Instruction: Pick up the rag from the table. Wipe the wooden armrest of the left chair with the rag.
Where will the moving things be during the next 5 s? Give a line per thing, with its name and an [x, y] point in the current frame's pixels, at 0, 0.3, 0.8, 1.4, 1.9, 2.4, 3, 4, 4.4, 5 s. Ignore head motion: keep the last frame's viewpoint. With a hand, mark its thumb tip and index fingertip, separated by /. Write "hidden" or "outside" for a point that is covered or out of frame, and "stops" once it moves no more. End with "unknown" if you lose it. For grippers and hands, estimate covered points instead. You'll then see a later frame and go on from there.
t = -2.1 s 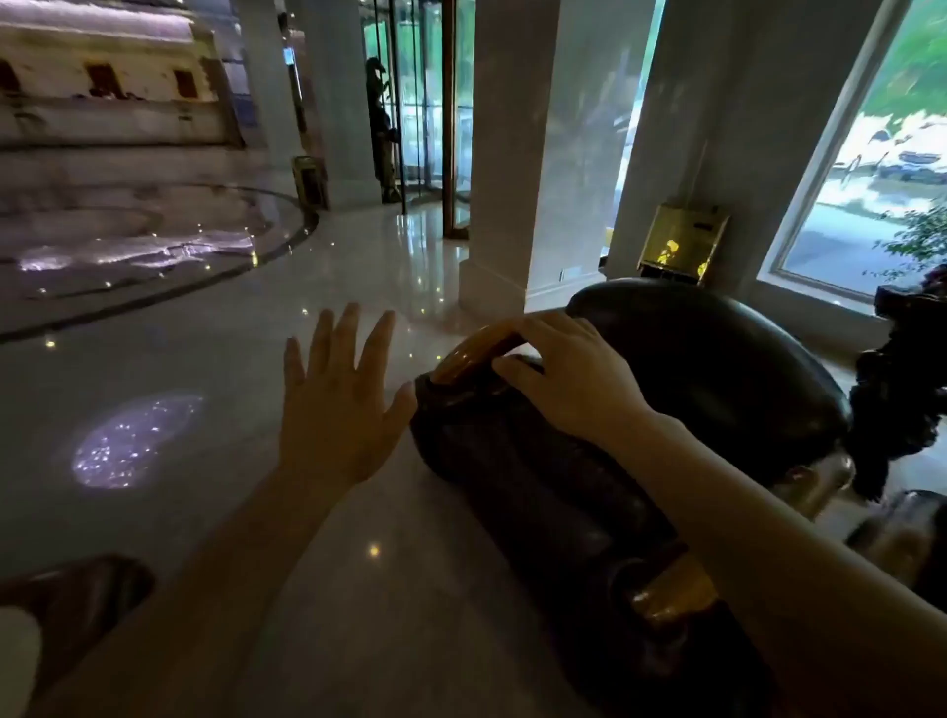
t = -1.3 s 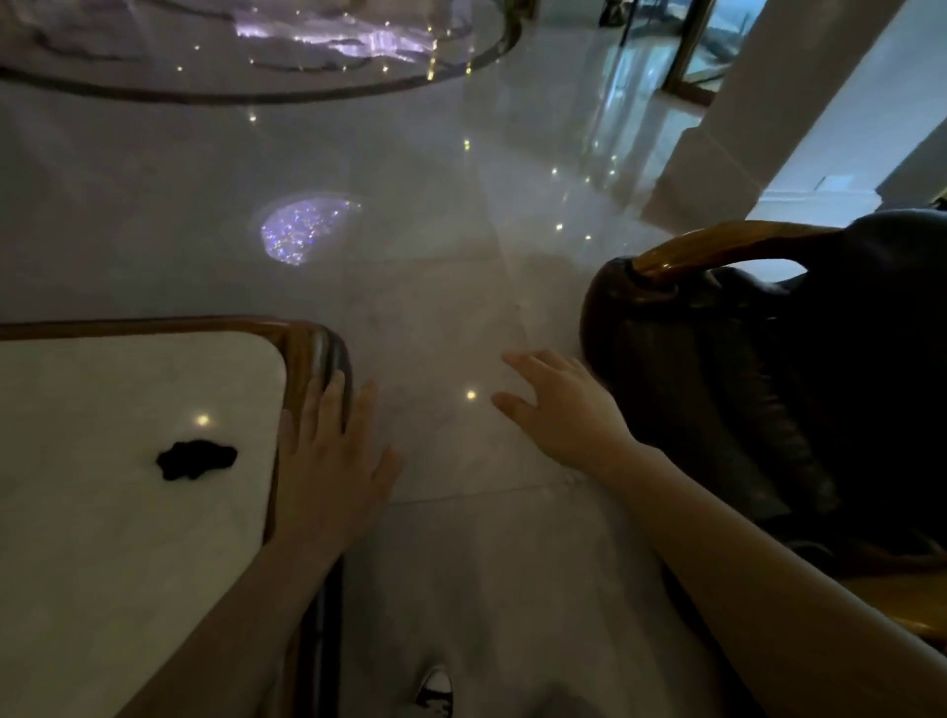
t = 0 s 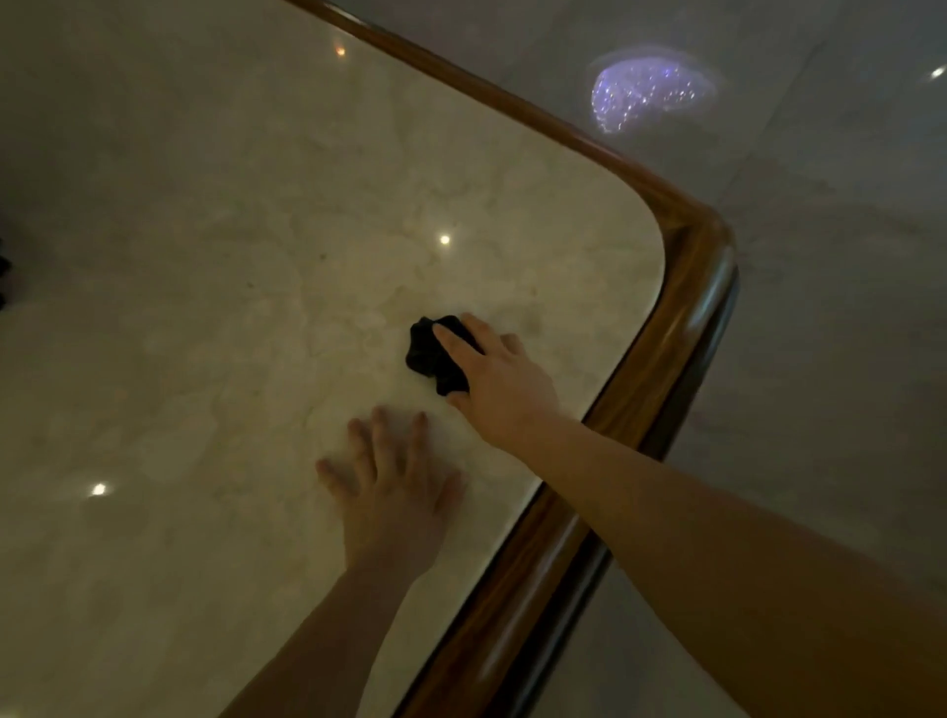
small black rag: [440, 352] [443, 356] [569, 388] hidden hidden hidden hidden hidden hidden hidden
left hand: [456, 468]/[415, 413] [461, 475]/[417, 420] [493, 450]/[450, 378] unknown
right hand: [447, 389]/[441, 321] [459, 382]/[439, 344] [566, 416]/[560, 367] unknown

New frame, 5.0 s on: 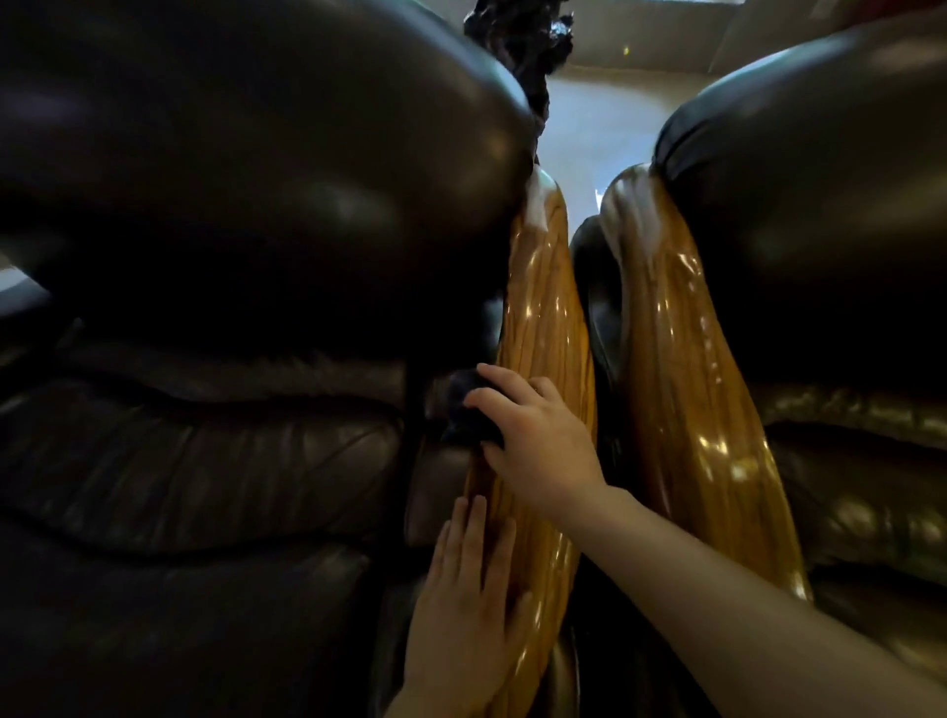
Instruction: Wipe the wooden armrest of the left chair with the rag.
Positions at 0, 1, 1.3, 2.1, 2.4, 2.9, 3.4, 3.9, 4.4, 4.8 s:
small black rag: [472, 407] [536, 435] [520, 443] [554, 390] [554, 394] [535, 347] [539, 340] [516, 343] [510, 274] [522, 253]
left hand: [525, 590]/[502, 515] [528, 522]/[511, 478] [528, 521]/[509, 480] [534, 472]/[513, 420] [543, 458]/[520, 403] [534, 459]/[519, 405] [534, 460]/[523, 413] [536, 449]/[523, 406] [537, 456]/[524, 408] [537, 457]/[523, 408]
right hand: [485, 440]/[464, 394] [516, 467]/[537, 404] [514, 478]/[514, 429] [542, 397]/[574, 353] [542, 409]/[563, 358] [519, 367]/[522, 324] [528, 360]/[532, 307] [509, 366]/[501, 319] [495, 284]/[496, 245] [510, 252]/[534, 213]

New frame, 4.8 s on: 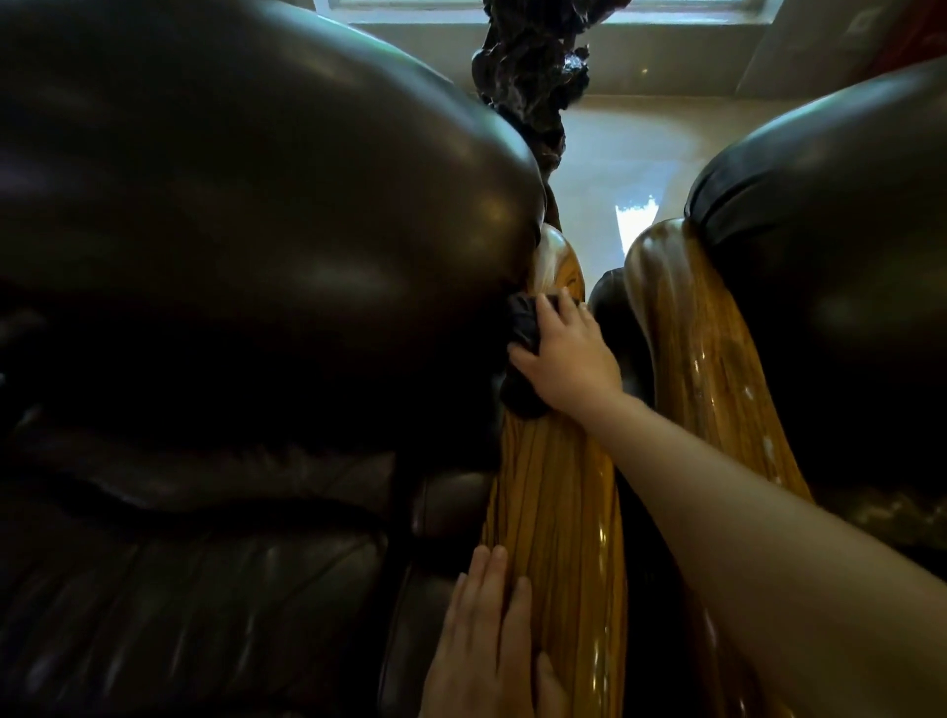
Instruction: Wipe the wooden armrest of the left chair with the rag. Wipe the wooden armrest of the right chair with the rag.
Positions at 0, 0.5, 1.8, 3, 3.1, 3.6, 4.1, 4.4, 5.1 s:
small black rag: [525, 343] [543, 426] [547, 671] [491, 565] [468, 678] [520, 429] [580, 670] outside [852, 633]
left hand: [543, 653]/[524, 575] [541, 650]/[520, 578] outside/[482, 648] outside/[445, 667] outside/[426, 682] [445, 701]/[459, 628] [546, 638]/[525, 552] [606, 587]/[589, 507] [615, 493]/[598, 420]
right hand: [510, 345]/[541, 293] [524, 445]/[536, 375] [530, 711]/[542, 604] [451, 587]/[460, 544] [435, 705]/[442, 651] [484, 424]/[500, 388] outside/[543, 656] outside/[759, 685] [837, 650]/[865, 597]

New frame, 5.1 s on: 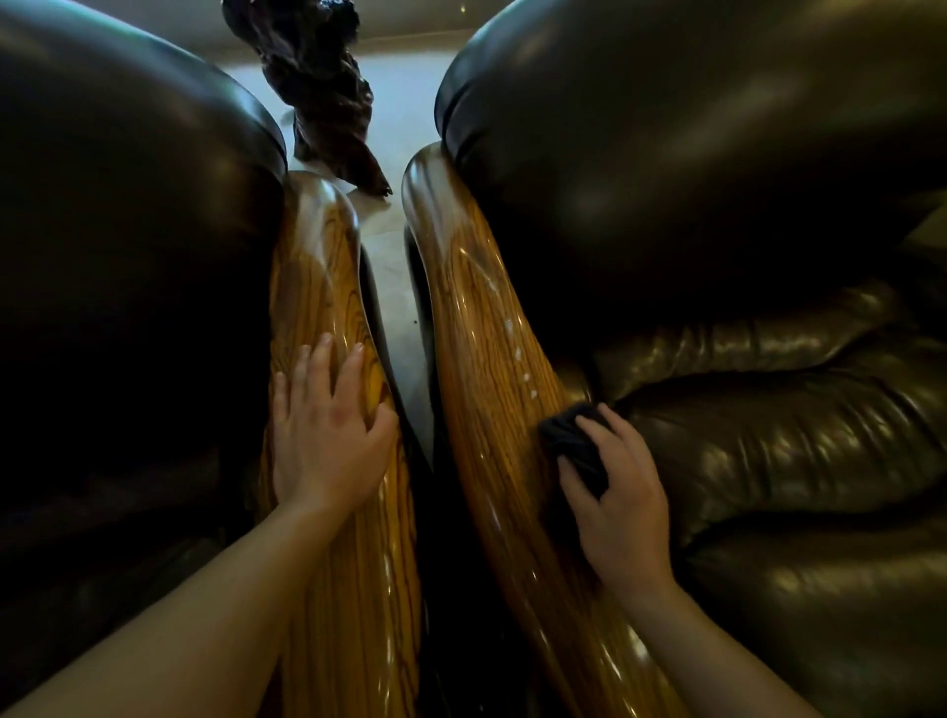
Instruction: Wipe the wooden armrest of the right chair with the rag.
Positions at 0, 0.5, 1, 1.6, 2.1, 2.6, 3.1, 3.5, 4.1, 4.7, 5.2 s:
small black rag: [574, 447] [552, 465] [537, 426] [513, 455] [529, 430] [515, 389] [506, 365] [499, 351] [476, 377] [475, 312] [439, 258]
right hand: [564, 464]/[582, 417] [545, 494]/[552, 445] [534, 447]/[542, 394] [504, 501]/[502, 437] [520, 472]/[520, 407] [507, 409]/[515, 358] [499, 368]/[512, 325] [493, 355]/[505, 315] [466, 423]/[448, 370] [468, 312]/[480, 268] [423, 263]/[421, 235]

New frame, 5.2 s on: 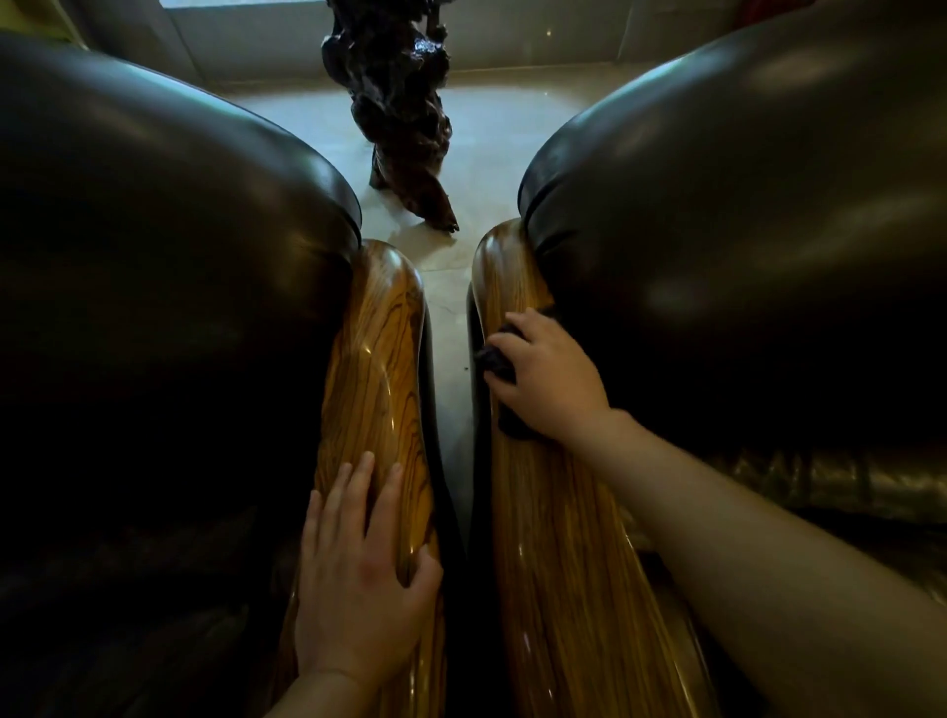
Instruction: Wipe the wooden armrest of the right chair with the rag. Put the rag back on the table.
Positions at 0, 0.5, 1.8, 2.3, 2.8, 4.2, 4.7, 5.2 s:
small black rag: [506, 367] [524, 343] [579, 662] outside [536, 560] hidden hidden hidden
left hand: [429, 548]/[398, 465] [431, 550]/[401, 465] [426, 540]/[393, 464] [427, 702]/[407, 606] outside/[409, 667] unknown
right hand: [488, 373]/[490, 338] [507, 337]/[521, 298] [580, 705]/[553, 644] outside [523, 593]/[527, 535] unknown

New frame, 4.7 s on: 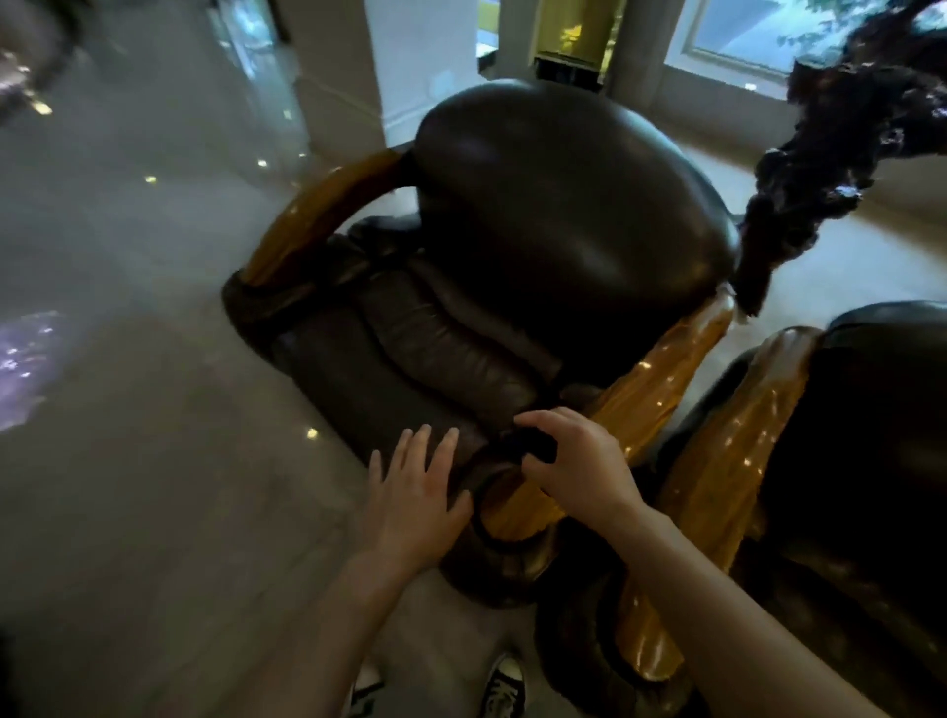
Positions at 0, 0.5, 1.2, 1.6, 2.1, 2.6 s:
small black rag: [530, 446] [241, 537] outside outside outside outside
left hand: [469, 490]/[450, 425] [216, 626]/[176, 556] outside outside outside outside
right hand: [522, 454]/[514, 412] [235, 557]/[216, 515] outside outside outside outside

